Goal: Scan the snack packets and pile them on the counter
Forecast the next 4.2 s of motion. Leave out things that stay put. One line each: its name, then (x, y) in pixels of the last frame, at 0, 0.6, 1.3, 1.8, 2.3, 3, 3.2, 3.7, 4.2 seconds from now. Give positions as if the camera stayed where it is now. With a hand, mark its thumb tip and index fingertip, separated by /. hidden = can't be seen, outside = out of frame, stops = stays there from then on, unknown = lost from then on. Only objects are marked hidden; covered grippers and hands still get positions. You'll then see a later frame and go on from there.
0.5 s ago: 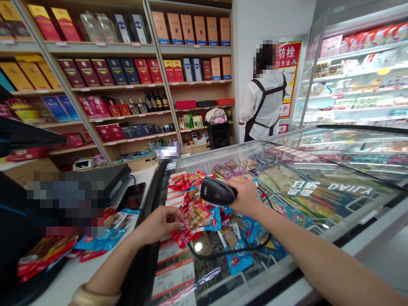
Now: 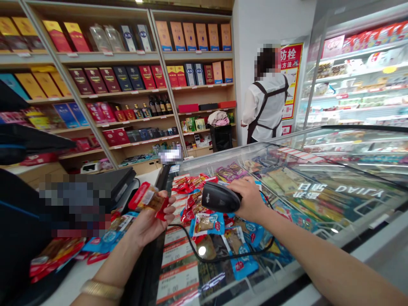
black barcode scanner: (221, 198) (215, 219) (218, 207) (225, 192) (224, 190) (232, 180) (234, 179) (227, 191) (225, 194)
red snack packet: (149, 201) (162, 210) (154, 193) (109, 210) (112, 211) stops
red snack packet: hidden hidden hidden (197, 205) (197, 205) (192, 200) (183, 194) stops
left hand: (169, 203)/(164, 197) (175, 210)/(171, 206) (145, 190)/(142, 195) (109, 204)/(96, 210) (188, 203)/(188, 193) (185, 204)/(189, 196) (178, 200)/(182, 192) stops
right hand: (225, 203)/(223, 196) (218, 223)/(216, 211) (221, 212)/(220, 202) (231, 198)/(228, 192) (230, 197)/(228, 189) (235, 188)/(236, 183) (234, 188)/(238, 185) (235, 196)/(232, 190) (234, 199)/(231, 192)

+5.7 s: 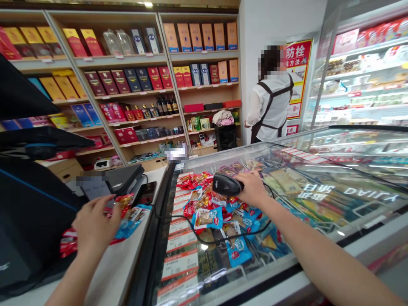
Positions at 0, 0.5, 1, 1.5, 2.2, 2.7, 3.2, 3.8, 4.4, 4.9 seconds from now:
black barcode scanner: (227, 185) (229, 183) (228, 184) (225, 190) (222, 193) (221, 193) (223, 192) (224, 192) (225, 188) (225, 187)
red snack packet: (198, 204) (201, 201) (191, 195) (181, 185) (185, 188) (185, 188) (185, 188) (100, 215) (93, 220) (93, 220)
left hand: (119, 203)/(119, 198) (200, 212)/(202, 197) (191, 199)/(196, 195) (183, 186)/(178, 187) (185, 187)/(183, 187) (185, 188)/(183, 189) (188, 190)/(184, 190) (98, 216)/(107, 214) (154, 198)/(155, 191) (209, 234)/(213, 214)
right hand: (232, 190)/(231, 185) (234, 188)/(233, 183) (232, 189)/(233, 185) (232, 194)/(229, 187) (230, 197)/(227, 191) (229, 197)/(226, 192) (230, 197)/(227, 191) (230, 197)/(227, 190) (229, 192)/(229, 186) (231, 192)/(229, 186)

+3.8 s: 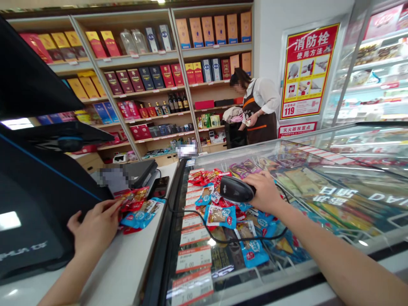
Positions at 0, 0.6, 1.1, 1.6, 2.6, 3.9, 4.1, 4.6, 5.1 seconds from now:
blue snack packet: (221, 216) (221, 216) (223, 215) (207, 194) (196, 189) (177, 186) (138, 192) (95, 210) (100, 213)
left hand: (118, 205)/(126, 204) (168, 192)/(169, 185) (221, 230)/(225, 211) (208, 190)/(207, 195) (199, 185)/(195, 183) (180, 185)/(172, 184) (142, 191)/(141, 191) (112, 199)/(115, 202) (205, 192)/(200, 190)

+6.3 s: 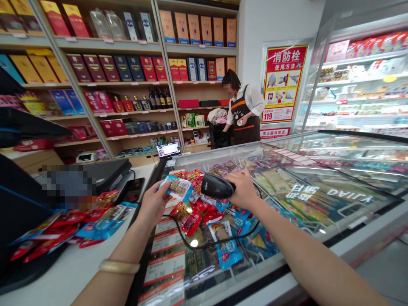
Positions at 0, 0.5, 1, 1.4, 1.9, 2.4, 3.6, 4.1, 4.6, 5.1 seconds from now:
black barcode scanner: (217, 187) (209, 201) (208, 202) (208, 201) (213, 197) (212, 196) (215, 191) (216, 188) (210, 196) (207, 200)
blue snack packet: (178, 188) (174, 196) (175, 196) (175, 196) (124, 192) (72, 215) (62, 215) stops
red snack packet: (187, 219) (187, 219) (187, 219) (187, 219) (187, 219) (187, 219) (189, 211) (144, 190) (156, 194) (162, 194)
left hand: (173, 181)/(169, 182) (177, 184)/(172, 185) (179, 185)/(173, 185) (179, 185)/(173, 185) (120, 181)/(118, 187) (72, 196)/(49, 205) (180, 202)/(180, 205) (165, 189)/(160, 185) (177, 190)/(172, 190) (182, 190)/(178, 193)
right hand: (223, 192)/(221, 185) (217, 204)/(214, 197) (218, 205)/(213, 198) (217, 204)/(213, 198) (221, 200)/(215, 194) (219, 199)/(215, 193) (223, 195)/(220, 190) (222, 193)/(220, 187) (217, 200)/(214, 193) (215, 205)/(211, 197)

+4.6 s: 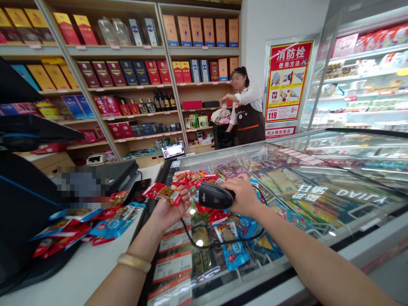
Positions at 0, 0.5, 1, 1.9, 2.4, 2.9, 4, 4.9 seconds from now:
black barcode scanner: (215, 196) (213, 201) (213, 200) (217, 197) (222, 188) (228, 177) (223, 181) (225, 181)
red snack packet: (163, 194) (169, 195) (169, 196) (85, 203) (80, 212) hidden hidden hidden
purple snack packet: hidden hidden hidden hidden (203, 198) (208, 195) (179, 175) (180, 175)
left hand: (183, 191)/(178, 190) (188, 190)/(183, 193) (188, 190)/(183, 194) (105, 196)/(94, 185) (125, 189)/(119, 178) (203, 200)/(202, 191) (174, 182)/(171, 182) (172, 182)/(165, 187)
right hand: (222, 201)/(219, 193) (220, 206)/(216, 197) (220, 205)/(217, 197) (221, 201)/(218, 194) (226, 192)/(225, 186) (231, 184)/(232, 179) (229, 187)/(228, 183) (229, 188)/(228, 182)

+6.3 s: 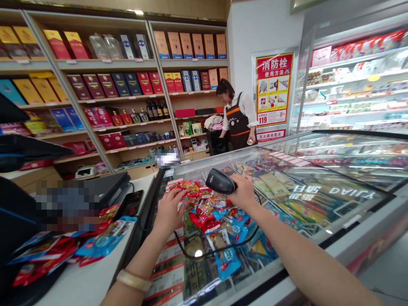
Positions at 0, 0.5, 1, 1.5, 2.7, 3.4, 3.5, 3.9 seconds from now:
black barcode scanner: (221, 182) (220, 183) (215, 190) (210, 198) stops
red snack packet: (187, 191) (182, 191) (179, 190) (181, 191) (183, 192) (136, 194) (111, 198) (106, 216)
left hand: (183, 202)/(187, 192) (174, 198)/(171, 198) (171, 196)/(164, 201) (174, 197)/(167, 202) (176, 199)/(168, 203) (122, 198)/(116, 203) (108, 203)/(98, 212) (112, 207)/(101, 219)
right hand: (223, 189)/(225, 184) (223, 191)/(224, 186) (219, 196)/(218, 191) (215, 204)/(213, 196) (213, 204)/(214, 198) (214, 204)/(214, 196) stops

